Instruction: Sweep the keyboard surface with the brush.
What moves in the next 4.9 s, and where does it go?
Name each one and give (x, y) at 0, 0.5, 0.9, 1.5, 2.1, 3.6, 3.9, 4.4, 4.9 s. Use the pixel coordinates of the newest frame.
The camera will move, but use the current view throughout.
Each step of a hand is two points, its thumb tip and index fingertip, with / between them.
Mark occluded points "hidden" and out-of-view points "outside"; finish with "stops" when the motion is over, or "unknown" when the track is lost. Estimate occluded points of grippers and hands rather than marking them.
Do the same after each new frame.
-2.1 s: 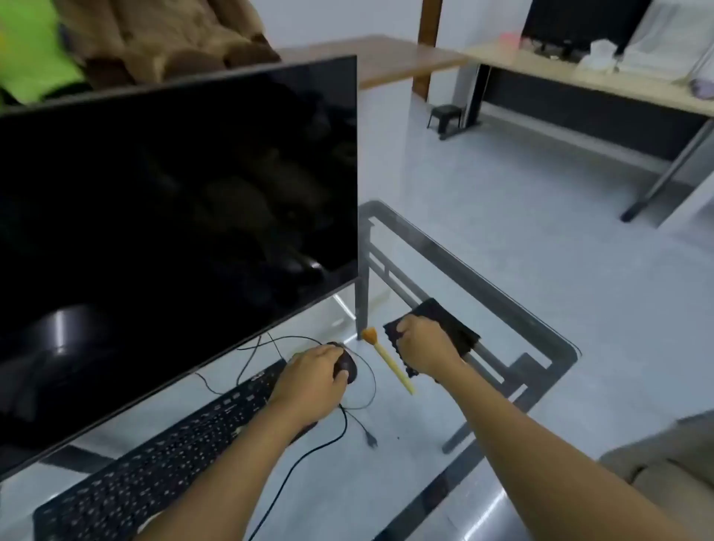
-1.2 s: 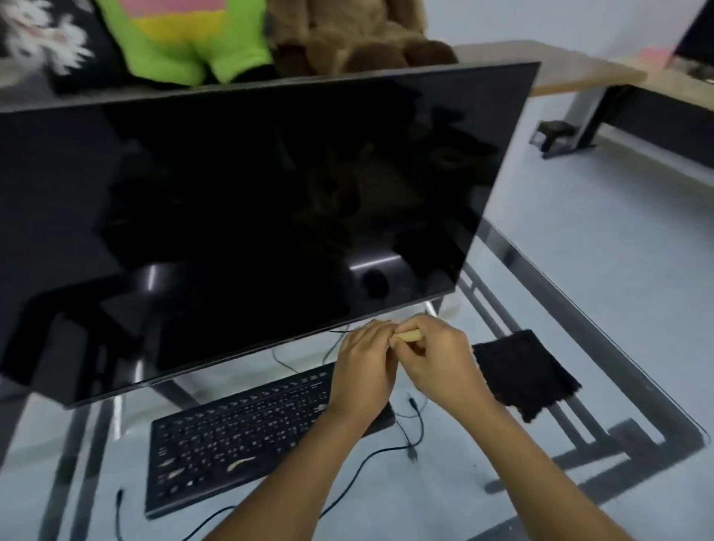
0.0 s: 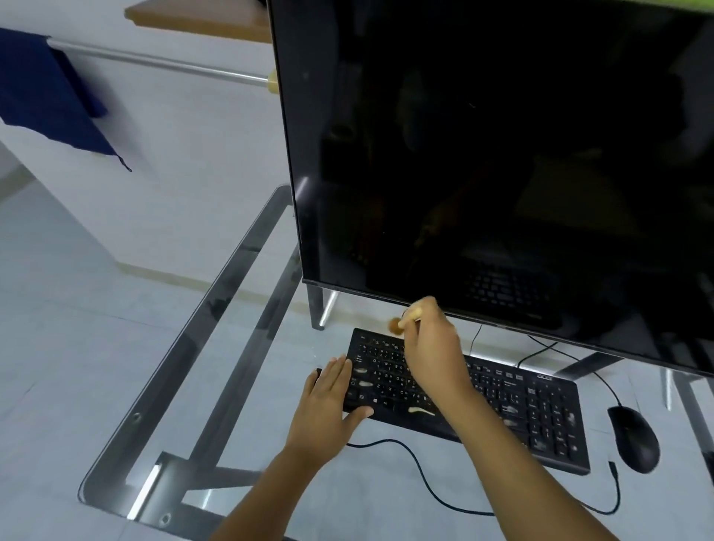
small brush with yellow handle: (406, 320) (427, 335) (407, 378) (407, 388) (432, 338) (476, 332) (483, 344) (506, 360) (535, 378)
left hand: (374, 402)/(349, 358) (370, 403)/(344, 353) (367, 408)/(344, 351) (369, 412)/(345, 349) (379, 406)/(352, 344) (422, 412)/(406, 355) (441, 434)/(424, 357) (447, 435)/(423, 356) (460, 435)/(429, 356)
right hand: (407, 317)/(404, 322) (431, 328)/(431, 330) (418, 361)/(419, 365) (412, 371)/(417, 379) (438, 331)/(440, 336) (476, 330)/(472, 333) (490, 337)/(488, 340) (510, 356)/(508, 357) (535, 367)/(536, 374)

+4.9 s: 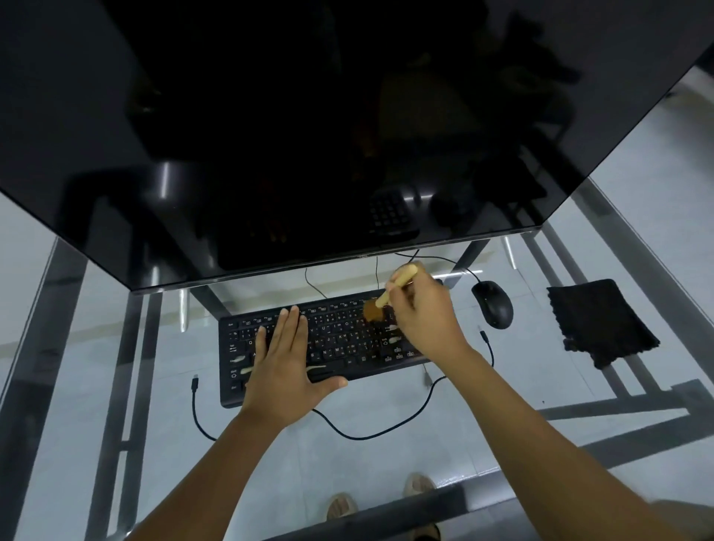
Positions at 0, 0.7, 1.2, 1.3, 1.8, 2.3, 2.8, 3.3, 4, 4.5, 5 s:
small brush with yellow handle: (388, 293) (422, 279) (462, 271) (443, 289) (455, 304) (416, 267) (371, 292) (348, 299) (290, 314) (247, 279) (263, 295)
left hand: (347, 374)/(302, 313) (395, 360)/(356, 298) (400, 365)/(361, 302) (400, 367)/(360, 302) (399, 368)/(361, 304) (371, 365)/(330, 307) (342, 375)/(297, 323) (313, 378)/(266, 331) (270, 387)/(208, 342) (261, 395)/(215, 355) (261, 392)/(212, 355)
right hand: (387, 283)/(390, 289) (427, 270)/(425, 277) (465, 265)/(465, 271) (451, 280)/(452, 282) (459, 287)/(463, 292) (416, 268)/(408, 269) (376, 287)/(371, 291) (350, 290)/(347, 297) (283, 295)/(291, 301) (241, 284)/(244, 288) (258, 288)/(259, 292)

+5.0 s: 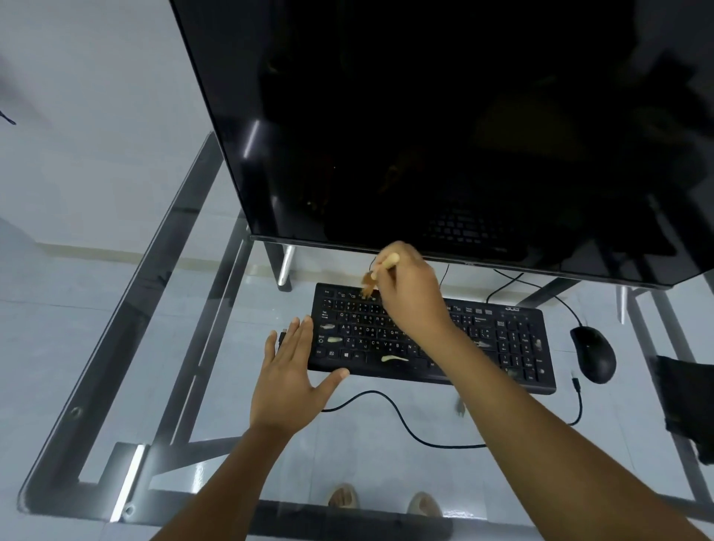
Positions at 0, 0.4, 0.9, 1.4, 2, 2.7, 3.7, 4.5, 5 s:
small brush with yellow handle: (378, 273) (363, 338) (393, 312) (374, 273) (347, 294) (403, 308) (440, 297) (498, 312) (515, 297)
left hand: (346, 365)/(308, 315) (351, 372)/(308, 316) (349, 367)/(310, 317) (347, 366)/(309, 317) (348, 365)/(311, 317) (348, 367)/(311, 317) (348, 368)/(308, 316) (437, 364)/(405, 305) (453, 369)/(421, 308)
right hand: (376, 266)/(375, 269) (363, 319)/(365, 323) (398, 297)/(400, 302) (372, 261)/(372, 269) (360, 276)/(358, 280) (416, 289)/(413, 293) (449, 286)/(447, 290) (504, 302)/(498, 310) (519, 290)/(519, 294)

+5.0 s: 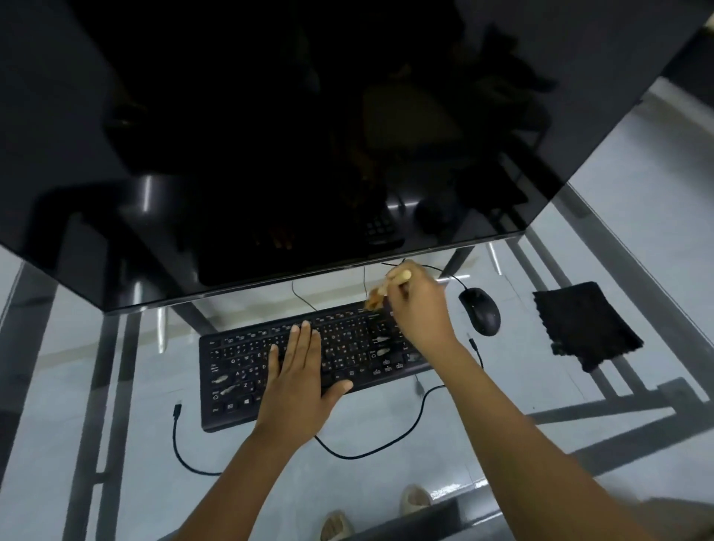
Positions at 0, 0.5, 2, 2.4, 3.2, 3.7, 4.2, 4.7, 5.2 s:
small brush with yellow handle: (387, 289) (430, 282) (348, 319) (356, 314) (281, 307) (239, 318) (208, 332) (261, 355) (262, 359)
left hand: (350, 377)/(313, 326) (375, 369)/(339, 317) (303, 386)/(267, 341) (316, 390)/(279, 345) (247, 414)/(199, 380) (243, 413)/(194, 383) (244, 412)/(196, 384) (244, 414)/(196, 384) (252, 415)/(197, 385)
right hand: (389, 281)/(389, 285) (437, 272)/(436, 280) (356, 297)/(355, 303) (358, 304)/(355, 312) (281, 304)/(280, 308) (243, 305)/(242, 311) (213, 320)/(212, 324) (262, 335)/(263, 340) (254, 335)/(264, 340)

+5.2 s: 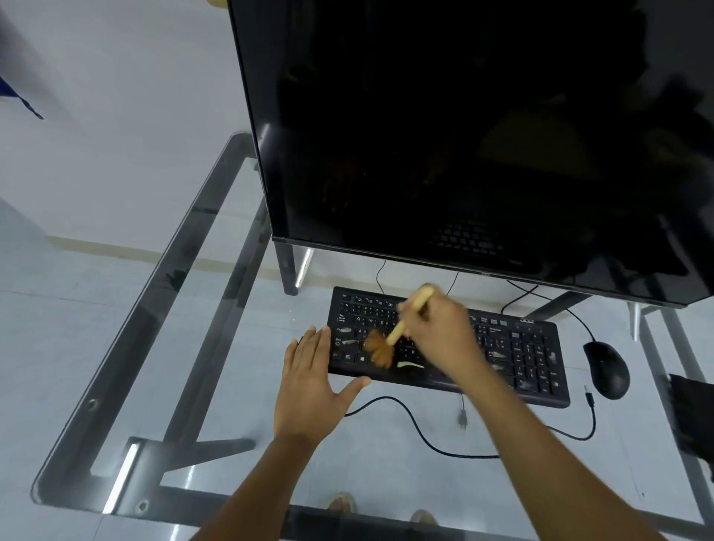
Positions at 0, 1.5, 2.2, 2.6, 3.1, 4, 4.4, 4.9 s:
small brush with yellow handle: (398, 328) (420, 322) (481, 312) (494, 333) (530, 321) (567, 346) (540, 312) (502, 321)
left hand: (368, 373)/(326, 328) (367, 370)/(328, 329) (461, 387)/(418, 313) (463, 390)/(417, 315) (501, 386)/(455, 314) (515, 394)/(476, 324) (478, 370)/(441, 309) (443, 376)/(415, 323)
right hand: (399, 304)/(405, 312) (432, 299)/(429, 304) (496, 302)/(492, 306) (502, 320)/(499, 322) (544, 309)/(545, 316) (584, 324)/(581, 332) (552, 307)/(548, 309) (509, 312)/(506, 318)

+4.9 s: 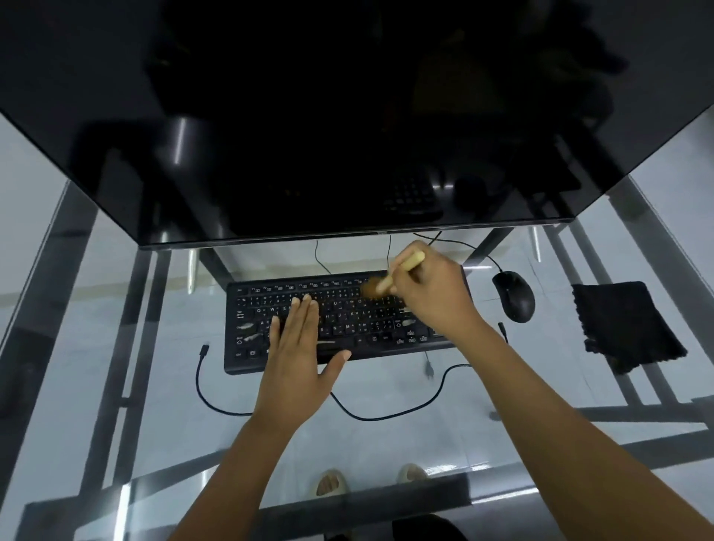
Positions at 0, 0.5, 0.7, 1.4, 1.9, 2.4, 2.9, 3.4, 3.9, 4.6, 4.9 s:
small brush with yellow handle: (392, 278) (354, 277) (354, 263) (290, 272) (260, 253) (303, 293) (286, 311) (345, 291) (374, 303) (443, 272) (453, 295)
left hand: (347, 347)/(314, 300) (292, 352)/(236, 309) (288, 363)/(223, 321) (280, 363)/(225, 328) (280, 361)/(220, 326) (279, 362)/(219, 325) (281, 364)/(221, 329) (283, 367)/(227, 334) (368, 343)/(329, 288) (404, 334)/(364, 282) (411, 336)/(365, 283)
right hand: (397, 267)/(395, 273) (356, 258)/(361, 263) (351, 252)/(356, 258) (288, 262)/(290, 266) (257, 254)/(254, 257) (303, 269)/(305, 275) (287, 280)/(291, 286) (352, 270)/(351, 275) (381, 278)/(380, 281) (454, 257)/(455, 262) (460, 270)/(461, 275)

